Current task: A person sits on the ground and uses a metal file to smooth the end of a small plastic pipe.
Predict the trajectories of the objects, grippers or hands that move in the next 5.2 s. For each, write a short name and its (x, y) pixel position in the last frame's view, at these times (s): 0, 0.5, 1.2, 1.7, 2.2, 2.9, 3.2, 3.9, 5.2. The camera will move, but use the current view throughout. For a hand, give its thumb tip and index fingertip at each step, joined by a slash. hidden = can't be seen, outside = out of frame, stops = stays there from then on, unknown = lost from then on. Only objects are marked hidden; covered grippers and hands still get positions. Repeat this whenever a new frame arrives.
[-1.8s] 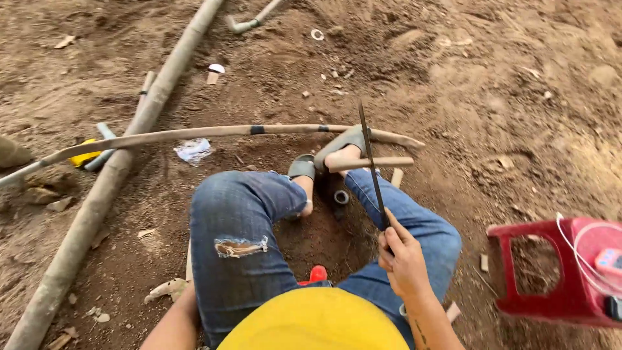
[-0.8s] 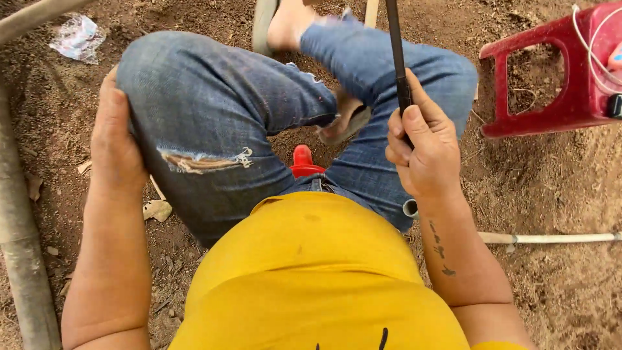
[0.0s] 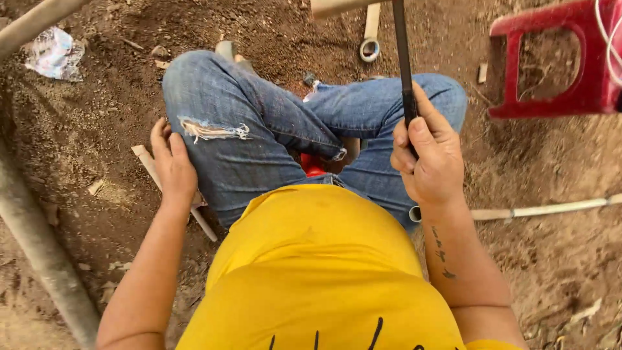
thin metal file with black handle: (404, 58) (434, 64) (395, 55) (399, 57) (317, 96) (285, 132) (286, 129) (282, 137) (294, 129)
short tan plastic pipe: (345, 4) (369, 4) (317, 18) (320, 23) (290, 60) (268, 97) (260, 91) (218, 66) (274, 85)
left hand: (174, 130)/(163, 118) (163, 130)/(152, 121) (176, 150)/(145, 145) (320, 224)/(336, 203) (269, 125)/(239, 84) (259, 120)/(250, 124) (251, 116)/(234, 120) (225, 106)/(223, 116) (234, 102)/(229, 106)
right hand: (416, 119)/(415, 85) (440, 115)/(439, 83) (415, 110)/(411, 75) (421, 117)/(415, 82) (358, 157)/(349, 125) (343, 186)/(328, 160) (348, 182)/(330, 157) (349, 194)/(331, 171) (346, 190)/(332, 160)

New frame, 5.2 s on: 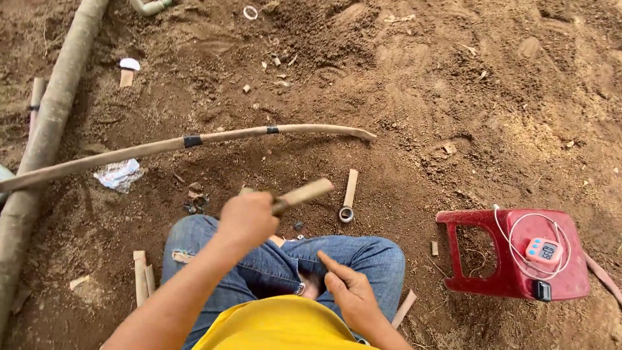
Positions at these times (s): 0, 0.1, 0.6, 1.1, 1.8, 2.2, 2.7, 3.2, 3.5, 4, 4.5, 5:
thin metal file with black handle: (296, 229) (297, 225) (287, 216) (291, 216) (293, 219) (294, 220) (293, 220) (304, 214) (294, 217) (299, 199) (288, 213) (300, 203)
short tan plastic pipe: (290, 199) (292, 198) (267, 170) (283, 192) (285, 191) (290, 198) (271, 174) (295, 193) (276, 175) (297, 188) (270, 167) (301, 193)
left hand: (262, 204)/(257, 206) (270, 210)/(264, 209) (259, 185)/(249, 193) (264, 197)/(257, 201) (271, 200)/(260, 205) (263, 200)/(255, 204) (249, 188)/(252, 181) (267, 182)/(262, 194) (258, 175)/(254, 191) (268, 176)/(263, 194) (255, 168)/(253, 184) (267, 179)/(266, 193)
right hand: (327, 281)/(319, 258) (328, 278)/(321, 255) (332, 292)/(324, 268) (330, 285)/(322, 262) (326, 281)/(318, 256) (325, 281)/(315, 257) (335, 290)/(329, 266) (332, 292)/(325, 265) (329, 292)/(323, 266) (327, 285)/(321, 261) (327, 289)/(322, 265) (325, 284)/(318, 261)

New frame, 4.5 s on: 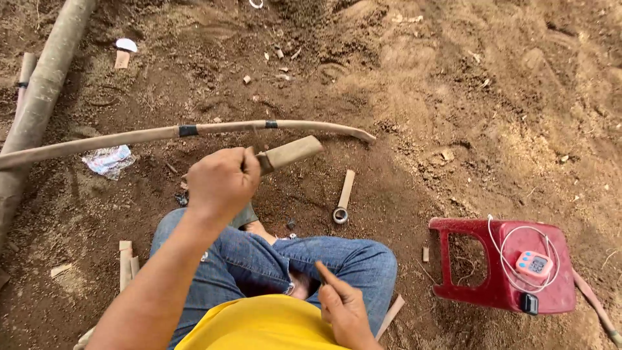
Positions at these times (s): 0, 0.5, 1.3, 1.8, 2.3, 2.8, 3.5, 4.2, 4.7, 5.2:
thin metal file with black handle: (288, 206) (301, 198) (312, 203) (301, 193) (285, 204) (298, 196) (301, 210) (299, 202) stops
short tan plastic pipe: (275, 158) (304, 187) (315, 197) (307, 189) (279, 158) (287, 146) (290, 162) (296, 174) (304, 186) (293, 173)
left hand: (259, 159)/(257, 174) (271, 171)/(269, 185) (285, 181)/(279, 199) (270, 168)/(271, 181) (249, 151)/(249, 172) (267, 168)/(255, 147) (269, 169)/(261, 177) (269, 171)/(261, 176) (276, 183)/(271, 185) (272, 178)/(266, 179)
right hand: (323, 284)/(318, 260) (322, 279)/(315, 256) (323, 271)/(318, 247) (323, 274)/(317, 250) (317, 288)/(311, 265) (324, 279)/(321, 253) (329, 278)/(326, 254) (323, 269)/(318, 245) stops

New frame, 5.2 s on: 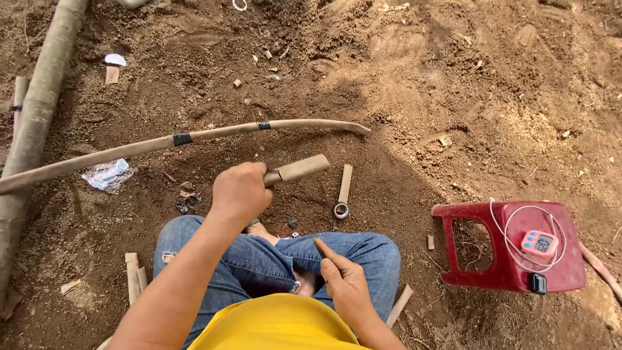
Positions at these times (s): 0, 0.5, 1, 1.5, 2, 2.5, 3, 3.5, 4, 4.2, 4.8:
thin metal file with black handle: (294, 202) (284, 204) (291, 208) (288, 196) (268, 198) (273, 204) (297, 195) (299, 195) (280, 204) (303, 198) (293, 204)
short tan plastic pipe: (286, 173) (267, 157) (278, 169) (281, 163) (241, 133) (247, 138) (299, 177) (302, 186) (261, 153) (307, 193) (285, 164)
left hand: (264, 180)/(259, 182) (256, 172)/(249, 176) (258, 181)/(252, 182) (264, 163)/(260, 178) (210, 127)/(216, 149) (234, 139)/(237, 158) (267, 162)/(266, 177) (268, 166)/(269, 180) (250, 154)/(251, 174) (280, 178)/(279, 191) (271, 166)/(270, 182)
right hand: (322, 263)/(315, 241) (319, 269)/(313, 246) (320, 273)/(314, 252) (317, 272)/(313, 247) (313, 284)/(305, 259) (318, 279)/(311, 255) (319, 268)/(314, 246) (320, 263)/(315, 240) (316, 272)/(309, 249) (319, 259)/(313, 237) (320, 266)/(315, 243)

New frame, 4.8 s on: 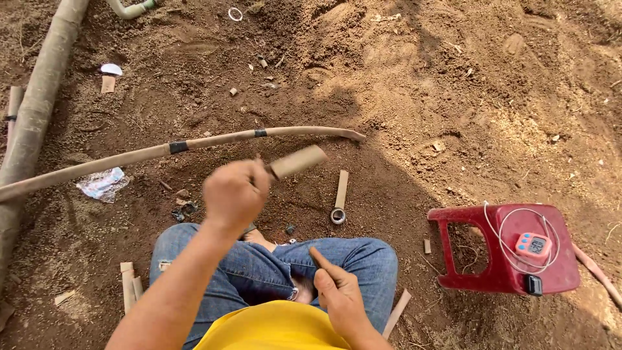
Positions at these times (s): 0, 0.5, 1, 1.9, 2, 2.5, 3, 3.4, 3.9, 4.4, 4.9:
thin metal file with black handle: (291, 207) (296, 203) (279, 203) (293, 202) (281, 203) (301, 192) (282, 200) (281, 201) (285, 193) (296, 195) (297, 191)
short tan plastic pipe: (282, 167) (296, 181) (260, 149) (290, 175) (269, 161) (310, 200) (267, 150) (271, 159) (286, 168) (296, 176) (299, 182)
left hand: (267, 170)/(267, 186) (263, 164)/(263, 182) (246, 152)/(249, 170) (261, 167)/(261, 186) (256, 161)/(257, 182) (282, 184)/(282, 195) (255, 158)/(257, 177) (258, 161)/(259, 179) (259, 162)/(263, 180) (271, 171)/(272, 183) (270, 173)/(276, 195)
right hand: (319, 269)/(313, 246) (318, 271)/(311, 249) (316, 273)/(308, 251) (318, 268)/(311, 246) (317, 270)/(309, 249) (321, 261)/(313, 240) (320, 270)/(312, 247) (318, 269)/(311, 247) (318, 271)/(311, 248) (323, 267)/(316, 245) (342, 267)/(328, 246)

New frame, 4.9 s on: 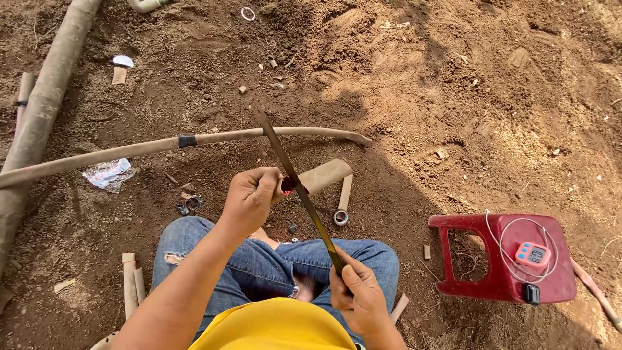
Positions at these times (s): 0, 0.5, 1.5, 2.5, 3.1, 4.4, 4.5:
thin metal file with black handle: (301, 192) (317, 191) (310, 200) (302, 199) (308, 208) (296, 210) (296, 205)
short tan plastic pipe: (304, 183) (317, 175) (307, 170) (304, 177) (311, 200) (302, 228) (301, 210)
left hand: (276, 173)/(282, 195) (300, 199)/(299, 178) (293, 191)/(288, 168) (288, 187)/(283, 182) (296, 200)/(291, 201) (293, 228)/(289, 224) (291, 219)/(284, 219)
right hand: (343, 269)/(330, 248) (342, 276)/(336, 250) (338, 276)/(332, 252) (331, 275)/(325, 252) (325, 256)/(318, 237) (307, 254)/(308, 228) (308, 256)/(310, 228)

